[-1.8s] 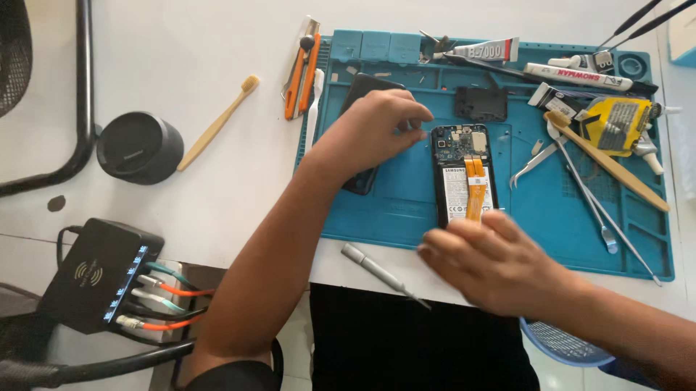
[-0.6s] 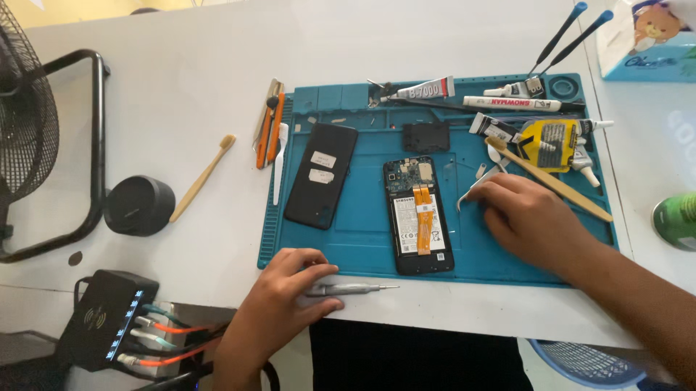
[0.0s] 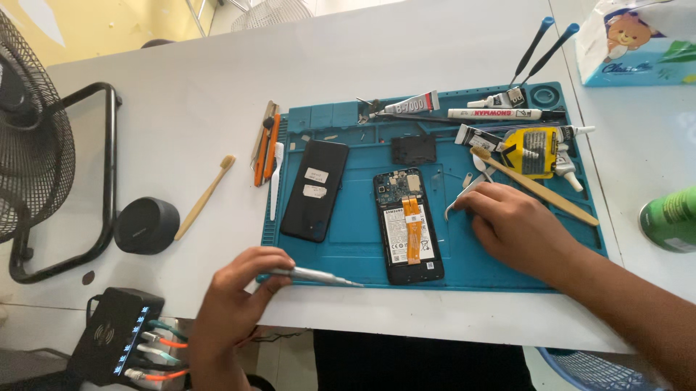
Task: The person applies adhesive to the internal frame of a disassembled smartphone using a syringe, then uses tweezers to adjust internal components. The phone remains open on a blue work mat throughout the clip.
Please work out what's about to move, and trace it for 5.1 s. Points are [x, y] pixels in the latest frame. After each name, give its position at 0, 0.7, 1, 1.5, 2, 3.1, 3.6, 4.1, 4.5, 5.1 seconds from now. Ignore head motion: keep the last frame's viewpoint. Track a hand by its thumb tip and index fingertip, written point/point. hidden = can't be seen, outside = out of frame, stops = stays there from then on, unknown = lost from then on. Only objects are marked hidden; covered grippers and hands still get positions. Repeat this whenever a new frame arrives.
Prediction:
grey precision screwdriver: [312, 275] [303, 199] [319, 217] [330, 228] [353, 230] [376, 232] [379, 235] [387, 239] stops
left hand: [289, 280]/[294, 265] [299, 179]/[307, 149] [324, 233]/[322, 211] [334, 230]/[325, 191] [368, 258]/[350, 220] [393, 257]/[381, 225] [395, 260]/[385, 228] [400, 262]/[399, 232] [403, 264]/[402, 237] [403, 269]/[396, 241]

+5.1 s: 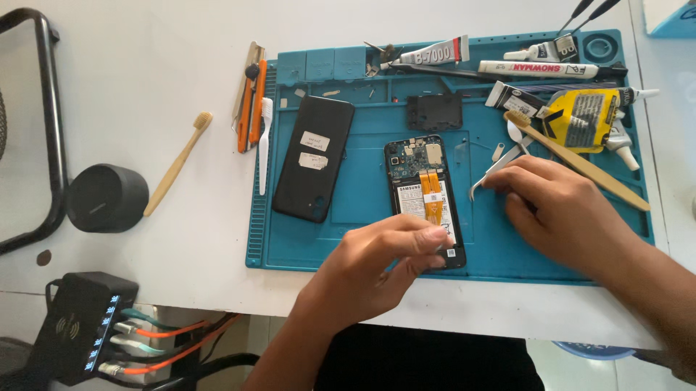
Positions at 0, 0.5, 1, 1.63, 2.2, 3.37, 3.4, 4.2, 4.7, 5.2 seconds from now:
grey precision screwdriver: [434, 243] [436, 244] hidden hidden hidden [430, 247] [429, 245] hidden hidden [383, 239]
left hand: [434, 267]/[436, 241] [428, 264]/[433, 240] [440, 271]/[447, 249] [439, 268]/[440, 237] [450, 272]/[436, 237] [450, 273]/[442, 236] [451, 273]/[439, 232] [453, 282]/[450, 235] [436, 268]/[458, 246] [386, 263]/[374, 224]

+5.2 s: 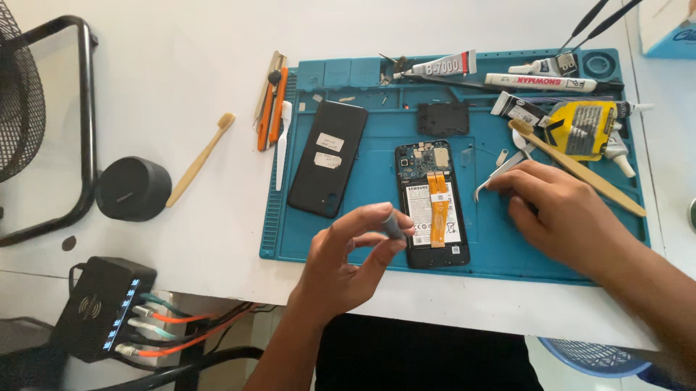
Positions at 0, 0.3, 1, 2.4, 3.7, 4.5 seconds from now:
grey precision screwdriver: [394, 228] [396, 234] [402, 233] [412, 236] [413, 240] hidden
left hand: [396, 252]/[387, 213] [399, 255]/[388, 217] [402, 254]/[394, 220] [425, 260]/[413, 229] [425, 272]/[418, 229] [414, 257]/[423, 236]

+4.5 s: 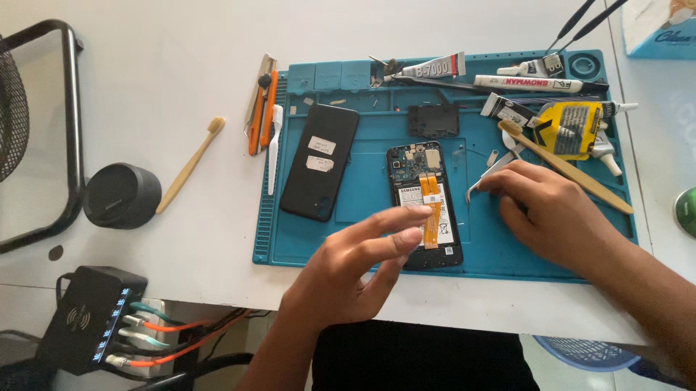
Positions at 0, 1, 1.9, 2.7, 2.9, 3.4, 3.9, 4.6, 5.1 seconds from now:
left hand: [406, 259]/[414, 239] [416, 269]/[412, 232] [398, 262]/[395, 231] [401, 263]/[396, 232] [402, 264]/[398, 234] [413, 273]/[409, 242] [410, 278]/[418, 249] [416, 280]/[415, 250] [417, 279]/[419, 258]

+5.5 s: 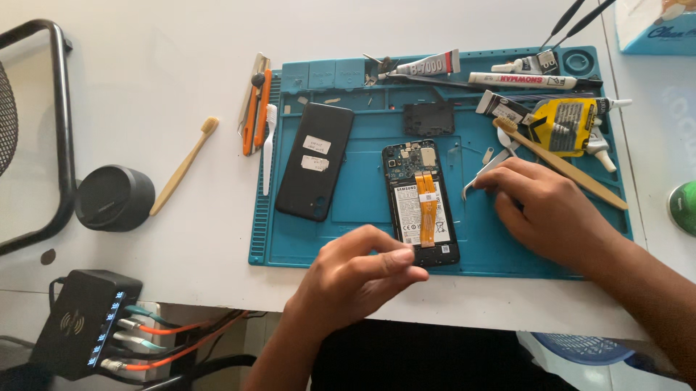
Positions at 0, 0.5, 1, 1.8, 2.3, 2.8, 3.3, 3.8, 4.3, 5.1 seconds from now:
grey precision screwdriver: hidden hidden hidden hidden hidden [425, 249] [392, 218] [360, 197] stops
left hand: [420, 283]/[405, 255] [422, 290]/[408, 245] [405, 268]/[417, 253] [407, 274]/[415, 256] [408, 272]/[408, 256] [414, 277]/[396, 247] [389, 247]/[361, 201] [369, 187]/[364, 146] [375, 207]/[375, 190] [400, 262]/[396, 269]

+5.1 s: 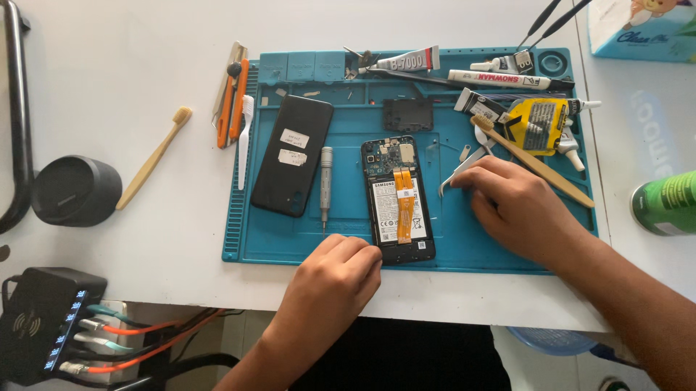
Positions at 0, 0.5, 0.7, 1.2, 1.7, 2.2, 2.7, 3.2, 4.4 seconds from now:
left hand: [377, 260]/[372, 267] [354, 215]/[351, 219] [351, 157]/[345, 158] [342, 162]/[344, 161] [371, 253]/[369, 242] [367, 244]/[362, 244] [350, 149]/[342, 151] [342, 154]/[338, 160] [315, 126]/[319, 120]
right hand: [472, 191]/[453, 184] [473, 192]/[452, 185] [472, 193]/[452, 184] [470, 187]/[453, 185] [471, 195]/[452, 185] [472, 192]/[454, 185] [471, 193]/[452, 185] [464, 206]/[456, 186] [395, 242]/[394, 244]

